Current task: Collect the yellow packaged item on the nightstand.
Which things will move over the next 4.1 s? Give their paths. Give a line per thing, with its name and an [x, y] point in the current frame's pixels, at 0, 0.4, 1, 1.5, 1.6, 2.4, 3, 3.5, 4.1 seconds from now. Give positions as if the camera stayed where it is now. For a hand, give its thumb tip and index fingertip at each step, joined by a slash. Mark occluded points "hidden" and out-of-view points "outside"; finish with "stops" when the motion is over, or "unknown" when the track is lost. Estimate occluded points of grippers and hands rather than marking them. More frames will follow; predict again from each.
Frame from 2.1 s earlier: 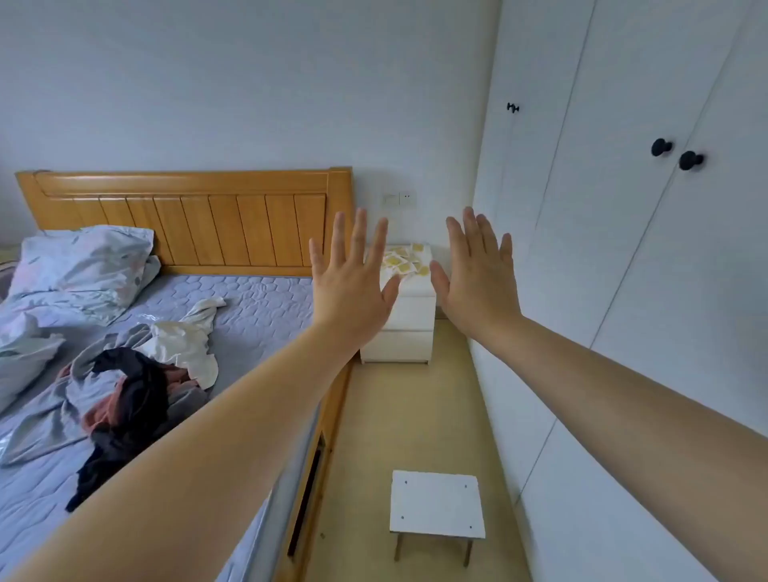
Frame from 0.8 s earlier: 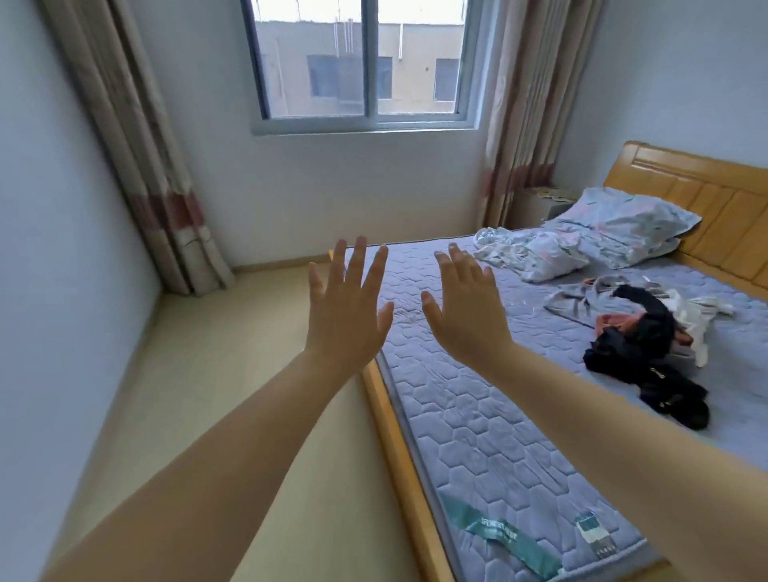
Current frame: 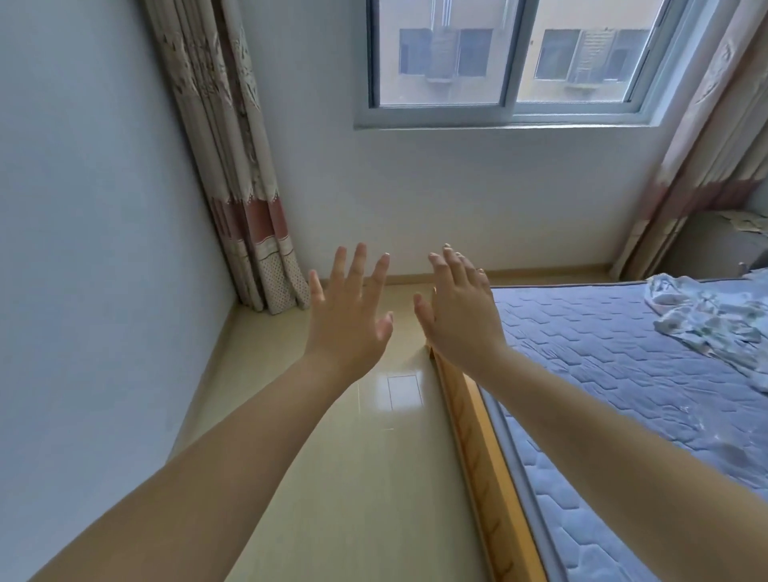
left hand: [388, 312]/[381, 252] [358, 226]/[353, 196] [417, 179]/[416, 160] [452, 158]/[457, 143] [462, 153]/[468, 139] [583, 152]/[594, 142] [675, 151]/[688, 141] [743, 162]/[756, 152] [761, 190]/[766, 186]
right hand: [417, 292]/[433, 256] [377, 219]/[390, 200] [425, 177]/[436, 171] [460, 156]/[472, 153] [469, 153]/[481, 150] [593, 149]/[609, 151] [683, 150]/[702, 146] [754, 162]/outside outside

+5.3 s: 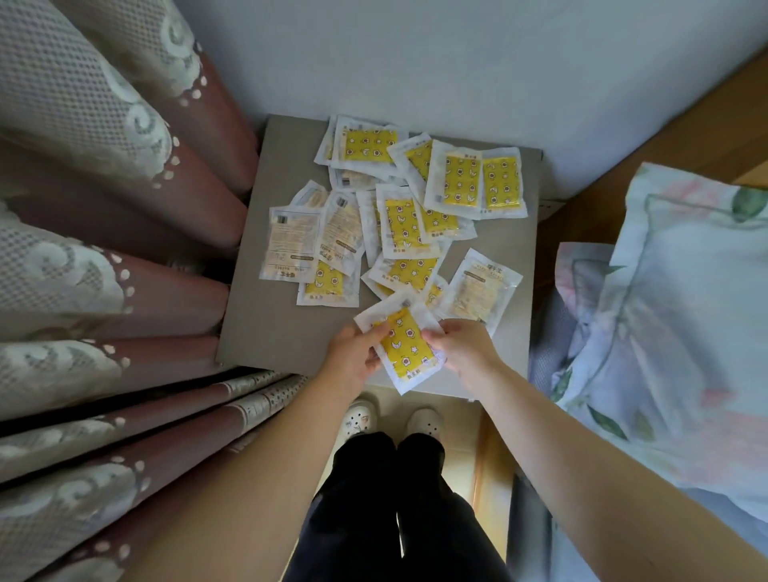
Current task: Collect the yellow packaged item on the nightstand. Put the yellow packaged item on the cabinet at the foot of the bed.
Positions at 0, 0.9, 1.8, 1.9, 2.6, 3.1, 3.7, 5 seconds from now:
yellow patterned packet: [404, 341] [353, 334] [345, 337] [339, 340] [358, 326] [376, 319] [364, 317] [357, 488]
yellow patterned packet: hidden [404, 308] [366, 327] [358, 325] [370, 309] [386, 315] [397, 335] [382, 511]
yellow patterned packet: hidden hidden [409, 323] [408, 324] [465, 316] [470, 298] [478, 304] [448, 520]
packet with printed label: [479, 294] [479, 294] [479, 294] [479, 294] [479, 294] [488, 286] [477, 282] [425, 477]
left hand: [391, 330]/[388, 325] [344, 335]/[345, 325] [357, 335]/[352, 320] [349, 333]/[344, 319] [364, 320]/[363, 293] [380, 319]/[385, 296] [395, 339]/[387, 316] [386, 529]/[391, 495]
right hand: [424, 335]/[426, 344] [413, 313]/[424, 315] [418, 305]/[429, 323] [422, 307]/[458, 313] [462, 315]/[476, 324] [473, 289]/[514, 299] [469, 298]/[489, 306] [433, 526]/[441, 500]

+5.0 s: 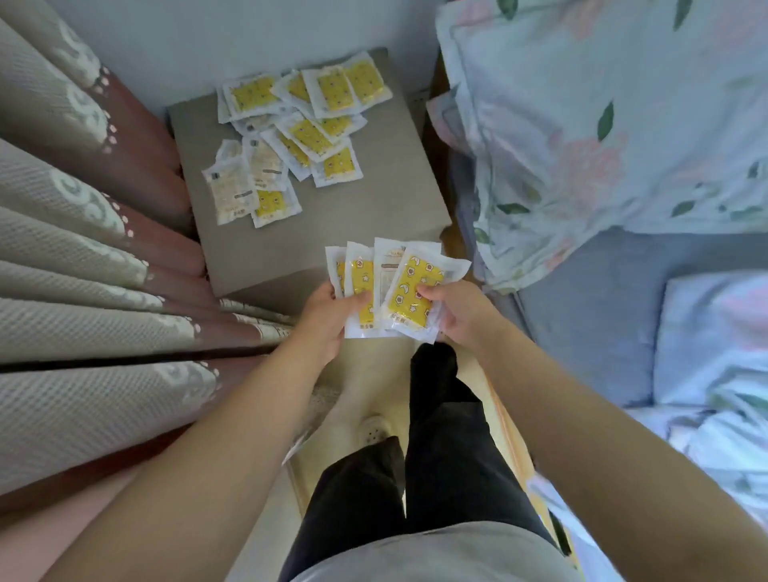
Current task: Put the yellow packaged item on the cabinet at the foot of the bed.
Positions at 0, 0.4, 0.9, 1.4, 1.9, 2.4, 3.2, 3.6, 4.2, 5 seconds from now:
yellow patterned packet: [340, 278] [458, 427] outside outside outside outside outside outside outside outside
yellow patterned packet: [364, 288] [472, 450] outside outside outside outside outside outside outside outside
yellow patterned packet: [416, 290] [515, 472] outside outside outside outside outside outside outside outside
packet with printed label: [391, 276] [559, 550] outside outside hidden hidden hidden hidden hidden hidden
left hand: [370, 296]/[366, 278] [477, 457]/[481, 442] outside outside outside outside outside outside outside outside
right hand: [405, 293]/[410, 287] [510, 475]/[512, 467] outside outside outside outside outside outside outside outside

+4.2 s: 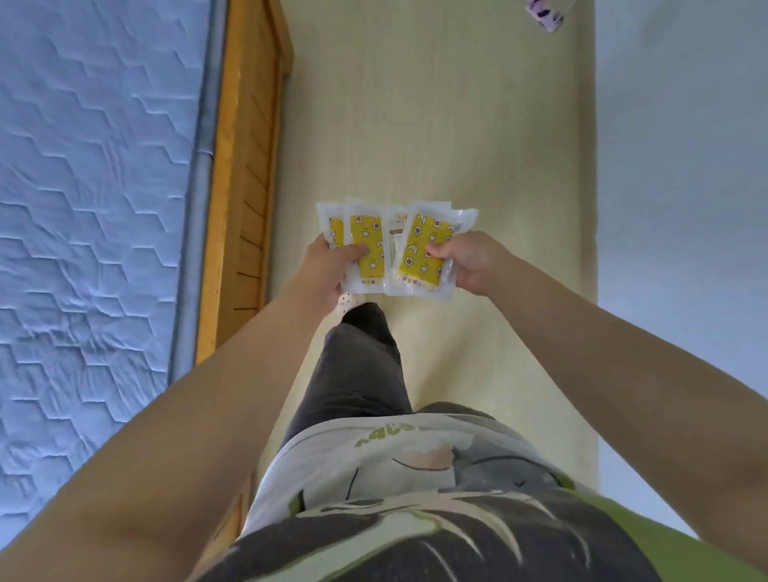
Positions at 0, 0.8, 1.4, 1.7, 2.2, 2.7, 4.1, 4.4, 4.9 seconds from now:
yellow patterned packet: [335, 234] outside outside outside outside outside outside outside outside
yellow patterned packet: [367, 246] outside outside outside outside outside outside outside outside
yellow patterned packet: [426, 250] outside outside outside outside outside outside outside outside
packet with printed label: [397, 242] outside outside outside outside outside outside outside outside
left hand: [367, 250]/[361, 233] outside outside outside outside outside outside outside outside
right hand: [418, 248]/[418, 241] outside outside outside outside outside outside outside outside

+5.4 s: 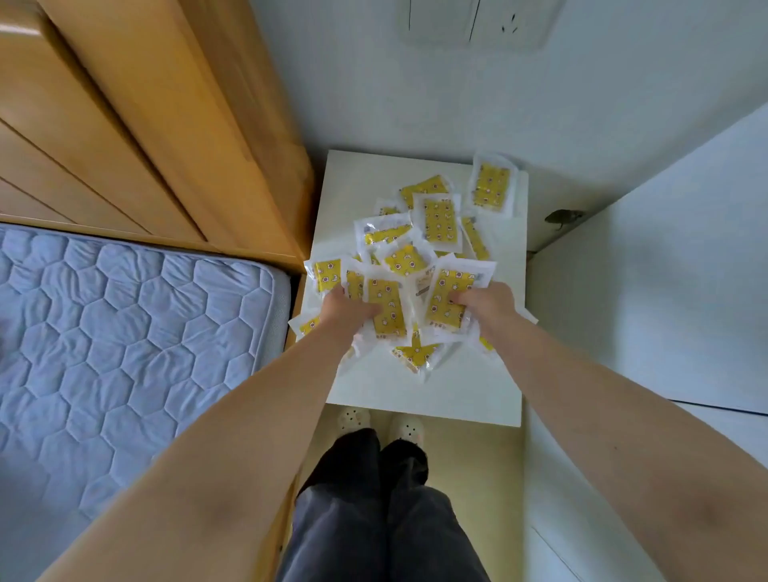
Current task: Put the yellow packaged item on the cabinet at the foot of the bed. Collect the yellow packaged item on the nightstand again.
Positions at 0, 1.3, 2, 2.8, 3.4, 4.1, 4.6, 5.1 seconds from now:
left hand: [380, 307]/[348, 285] [116, 347]/[19, 263] unknown
right hand: [449, 296]/[461, 292] [151, 306]/[145, 211] unknown

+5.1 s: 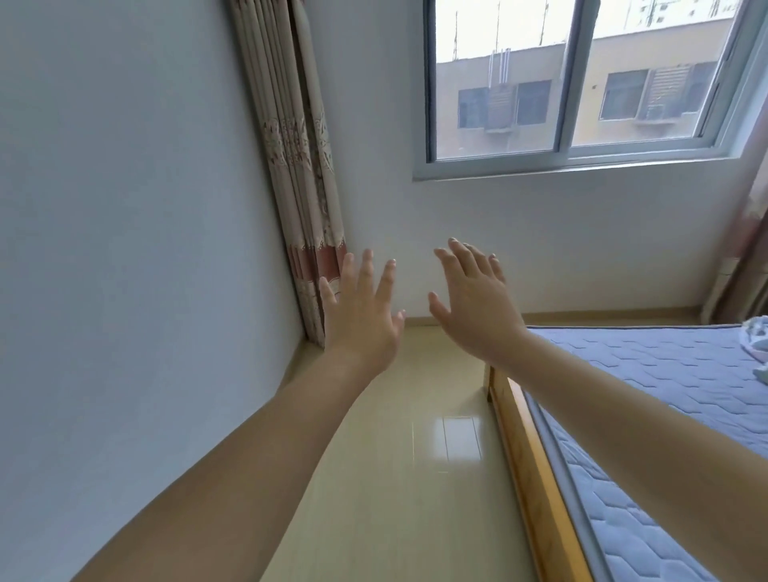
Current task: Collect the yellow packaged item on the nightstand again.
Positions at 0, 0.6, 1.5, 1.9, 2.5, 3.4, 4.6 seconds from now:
left hand: [401, 302]/[389, 251] [423, 206]/[420, 180] [481, 169]/[482, 153] [514, 162]/[519, 148] [619, 166]/[632, 153] outside outside
right hand: [430, 290]/[440, 246] [433, 206]/[440, 183] [490, 167]/[496, 154] [521, 158]/[530, 149] [632, 168]/[645, 162] outside outside

